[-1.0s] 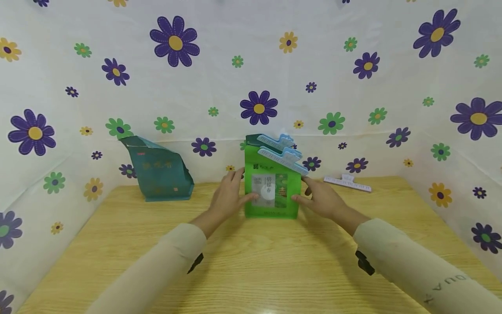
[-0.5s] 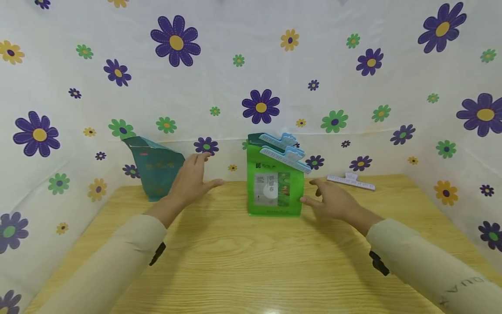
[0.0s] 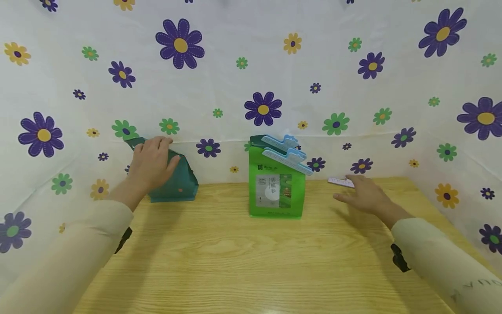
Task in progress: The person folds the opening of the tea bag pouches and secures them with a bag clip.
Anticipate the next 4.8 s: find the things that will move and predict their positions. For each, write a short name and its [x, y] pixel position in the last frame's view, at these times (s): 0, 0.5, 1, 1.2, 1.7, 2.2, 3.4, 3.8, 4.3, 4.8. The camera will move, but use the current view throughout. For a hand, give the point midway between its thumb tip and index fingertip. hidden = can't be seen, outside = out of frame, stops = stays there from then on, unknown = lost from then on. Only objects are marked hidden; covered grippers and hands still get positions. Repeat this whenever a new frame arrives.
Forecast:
dark teal tea pouch: [168, 174] [168, 174] [170, 182] [173, 188] [185, 201] [207, 214] [274, 222] stops
lilac bag clip: [347, 182] [353, 187] [357, 199] [359, 202] [357, 215] [360, 224] hidden hidden hidden [362, 224]
left hand: [172, 149] [154, 152] [156, 155] [160, 158] [175, 169] [196, 180] [268, 187] [262, 184] [269, 188] [268, 186]
right hand: [326, 184] [343, 191] [352, 204] [355, 206] [355, 220] [344, 223] [282, 196] [279, 201] [282, 200] [337, 201]

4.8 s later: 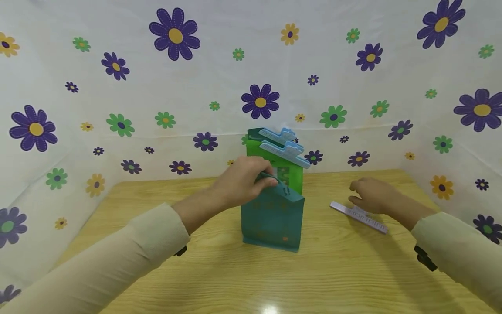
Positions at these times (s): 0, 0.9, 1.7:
lilac bag clip: [358, 216] [333, 194] hidden
right hand: [334, 194] [322, 183] unknown

